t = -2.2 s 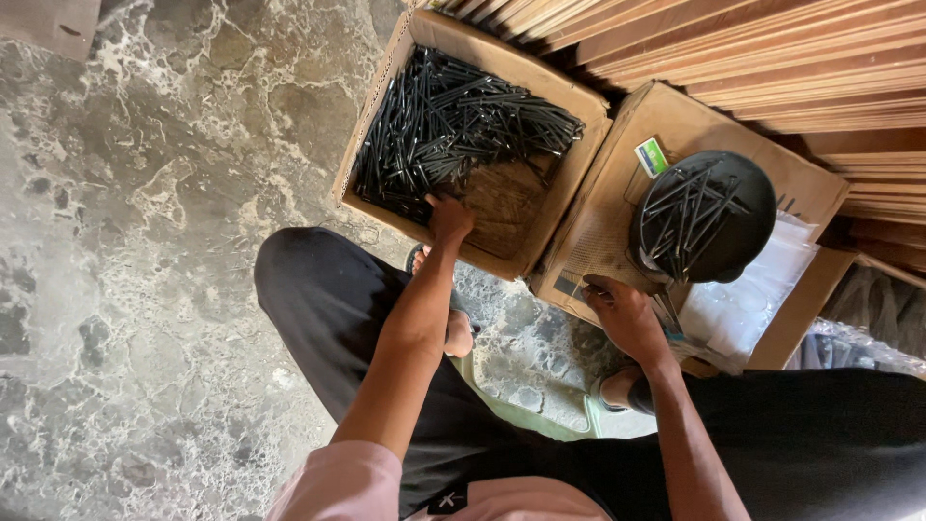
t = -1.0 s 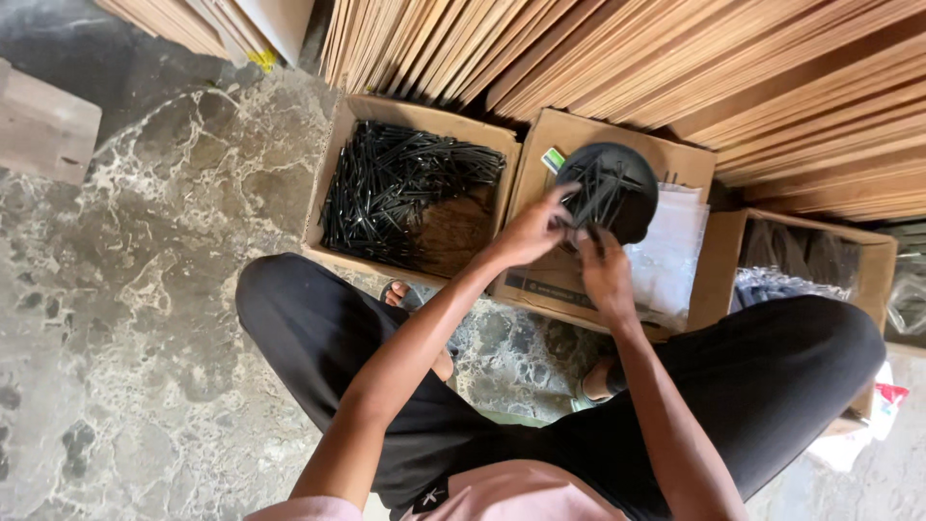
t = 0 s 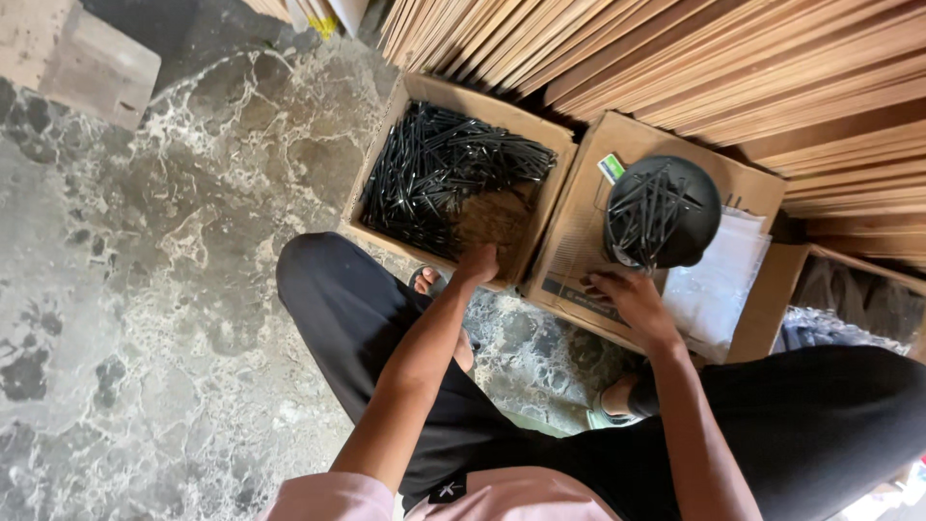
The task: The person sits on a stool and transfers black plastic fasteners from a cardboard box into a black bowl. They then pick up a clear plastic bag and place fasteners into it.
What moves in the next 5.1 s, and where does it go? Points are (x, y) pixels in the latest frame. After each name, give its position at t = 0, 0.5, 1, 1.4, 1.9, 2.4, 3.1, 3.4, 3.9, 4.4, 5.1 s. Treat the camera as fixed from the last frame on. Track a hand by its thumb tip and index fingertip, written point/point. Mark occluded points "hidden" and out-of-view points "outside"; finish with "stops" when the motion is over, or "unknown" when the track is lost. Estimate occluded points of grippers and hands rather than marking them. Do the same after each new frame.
bunch of black plastic fasteners: hidden hidden (449, 213) (516, 194) (662, 257) hidden hidden hidden hidden hidden hidden
bunch of black plastic fasteners: hidden hidden hidden hidden hidden hidden hidden hidden hidden (435, 201) (653, 209)
left hand: (494, 261)/(492, 260) (465, 236)/(458, 236) (460, 228)/(457, 224) (523, 203)/(521, 193) (667, 287)/(664, 269) (525, 238)/(524, 232) (505, 261)/(502, 256) (486, 257)/(483, 256) (426, 218)/(414, 215) (442, 207)/(432, 195) (641, 241)/(643, 189)
right hand: (589, 276)/(589, 268) (558, 271)/(559, 268) (562, 268)/(562, 266) (587, 281)/(583, 273) (675, 261)/(672, 264) (696, 269)/(700, 254) (626, 282)/(625, 269) (555, 289)/(554, 277) (544, 277)/(546, 266) (550, 280)/(549, 271) (618, 259)/(616, 262)

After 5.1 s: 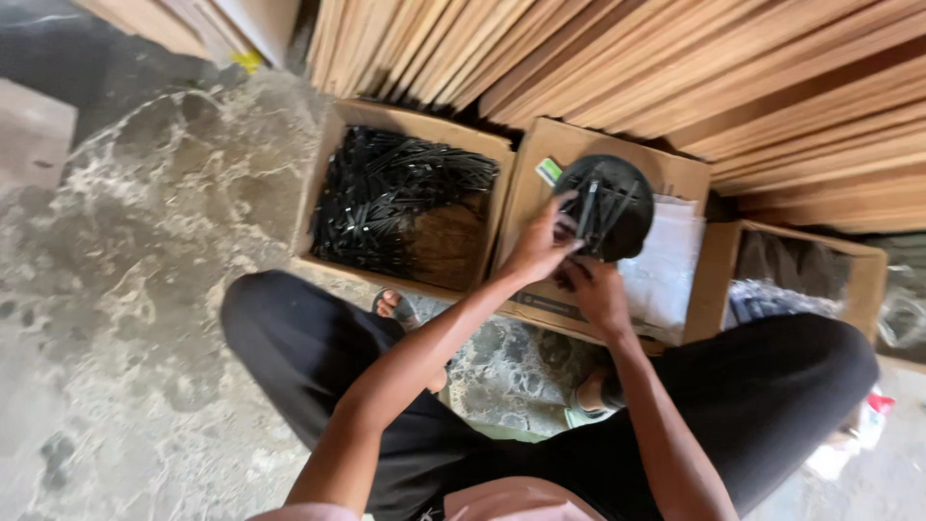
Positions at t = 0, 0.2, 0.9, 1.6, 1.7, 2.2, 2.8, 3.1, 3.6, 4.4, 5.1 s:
left hand: (580, 244)/(574, 193) (540, 212)/(533, 200) (368, 235)/(348, 220) (370, 226)/(363, 214) (375, 221)/(370, 211) (457, 221)/(466, 203) (572, 307)/(591, 305) (559, 268)/(578, 274) (546, 260)/(566, 266) (551, 265)/(569, 271) (551, 263)/(563, 263)
right hand: (561, 264)/(560, 266) (589, 257)/(590, 257) (513, 279)/(510, 268) (491, 289)/(488, 282) (494, 284)/(490, 276) (513, 288)/(513, 284) (593, 288)/(589, 289) (630, 276)/(632, 267) (634, 269)/(640, 252) (636, 276)/(638, 264) (625, 270)/(638, 254)

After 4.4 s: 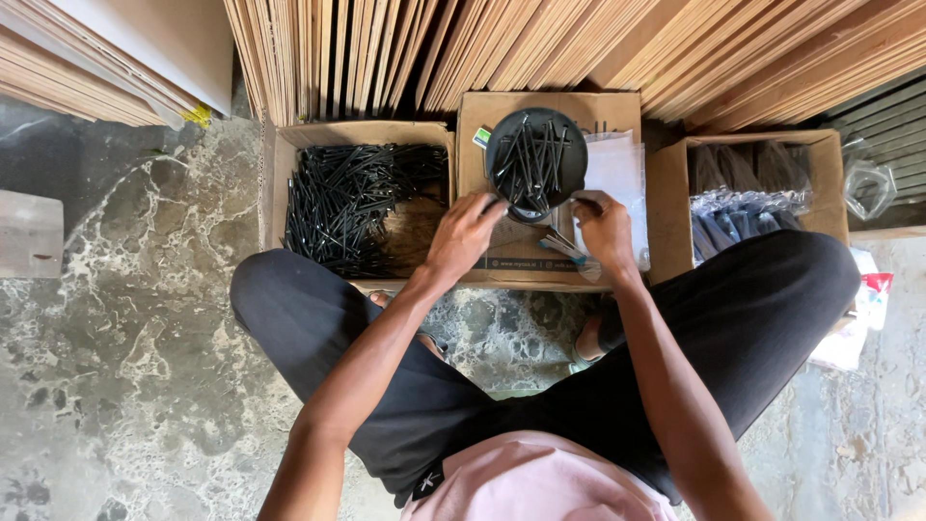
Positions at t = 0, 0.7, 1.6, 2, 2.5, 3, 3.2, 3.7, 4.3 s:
clear plastic bag: hidden hidden (610, 195) (610, 195) (614, 192) (616, 191) (628, 188) (671, 208) (548, 245)
left hand: (487, 212)/(504, 212) (488, 211)/(497, 208) (585, 254)/(601, 236) (594, 255)/(608, 226) (596, 247)/(606, 229) (595, 258)/(602, 230) (596, 259)/(602, 230) (612, 249)/(612, 241) (525, 224)/(528, 222)
right hand: (575, 204)/(575, 193) (562, 201)/(572, 183) (618, 214)/(615, 211) (615, 214)/(615, 208) (634, 199)/(633, 210) (650, 181)/(637, 200) (680, 166)/(661, 183) (700, 185)/(682, 190) (589, 205)/(590, 211)

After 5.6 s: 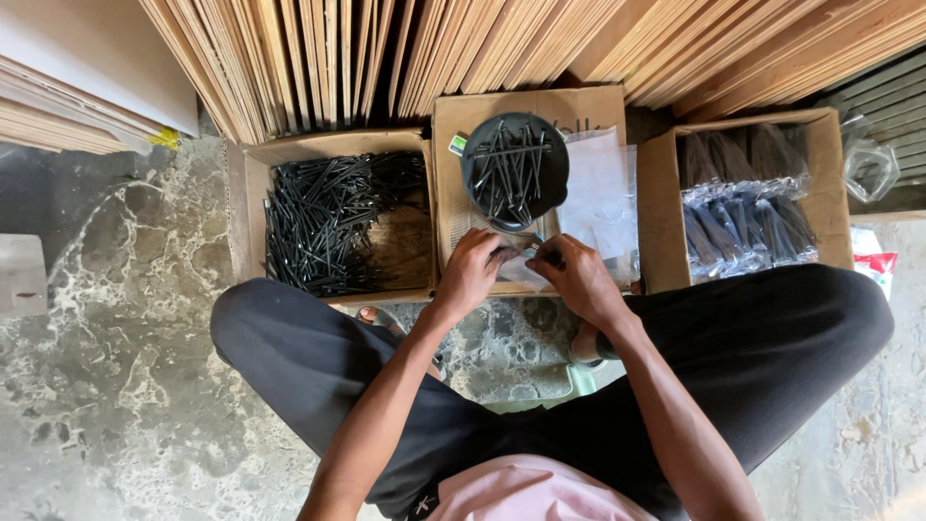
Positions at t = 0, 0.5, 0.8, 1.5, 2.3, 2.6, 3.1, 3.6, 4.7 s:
clear plastic bag: (518, 258) (521, 256) (523, 255) (523, 253) (532, 241) (521, 243) (516, 243) (517, 238) (519, 260)
left hand: (516, 255)/(506, 256) (512, 259)/(513, 258) (516, 262)/(518, 262) (490, 257)/(489, 251) (491, 227)/(501, 224) (506, 253)/(499, 242) (497, 241)/(500, 240) (508, 265)/(500, 260) (485, 268)/(503, 274)
right hand: (533, 264)/(539, 256) (525, 274)/(534, 259) (544, 270)/(538, 256) (555, 262)/(564, 257) (576, 226)/(571, 233) (529, 253)/(524, 243) (523, 265)/(525, 237) (523, 252)/(542, 244) (534, 272)/(530, 245)

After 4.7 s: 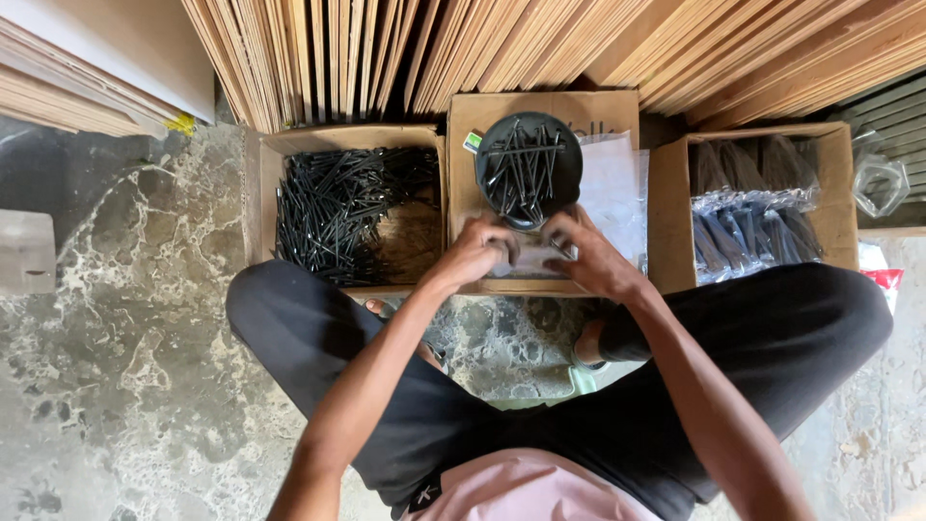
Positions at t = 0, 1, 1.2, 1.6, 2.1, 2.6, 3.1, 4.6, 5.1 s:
clear plastic bag: (530, 255) (514, 252) (507, 248) (507, 242) (516, 243) (520, 245) stops
black plastic fastener: hidden hidden hidden (530, 209) (530, 232) (527, 237) hidden hidden hidden
black plastic fastener: hidden hidden hidden hidden hidden hidden (551, 203) (526, 252) (522, 252)
left hand: (495, 261)/(513, 267) (489, 266)/(497, 251) (486, 262)/(488, 252) (486, 254)/(487, 242) (494, 250)/(492, 242) (502, 254)/(498, 251) (500, 257)/(498, 256) (505, 258)/(505, 261) (499, 264)/(495, 262)
right hand: (544, 267)/(541, 240) (536, 244)/(533, 232) (535, 240)/(526, 210) (535, 218)/(531, 210) (550, 222)/(547, 214) (555, 230)/(554, 217) (574, 196)/(568, 191) (538, 251)/(532, 245) (539, 250)/(534, 240)

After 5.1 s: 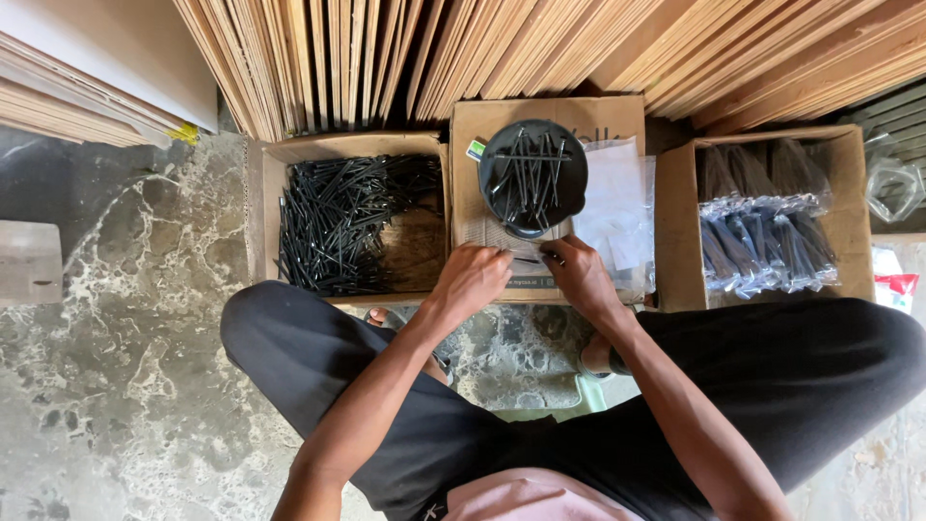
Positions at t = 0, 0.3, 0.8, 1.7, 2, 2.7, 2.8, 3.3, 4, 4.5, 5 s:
black plastic fastener: hidden hidden (544, 226) (559, 215) (543, 248) (531, 250) (529, 255) hidden hidden hidden hidden
black plastic fastener: hidden hidden hidden hidden hidden hidden hidden hidden (538, 239) (523, 264) (520, 258)
left hand: (505, 273)/(501, 271) (501, 266)/(503, 261) (501, 270)/(505, 253) (492, 272)/(499, 259) (494, 262)/(502, 251) (490, 268)/(507, 241) (490, 270)/(508, 243) (485, 271)/(501, 240) (483, 264)/(504, 239) (490, 276)/(509, 238) (491, 272)/(513, 237)
right hand: (546, 259)/(540, 249) (549, 258)/(545, 247) (545, 237)/(549, 223) (601, 213)/(594, 207) (577, 232)/(573, 229) (554, 246)/(546, 241) (555, 245)/(549, 241) (544, 237)/(541, 221) (567, 238)/(563, 234) (536, 265)/(530, 259) (534, 265)/(529, 262)

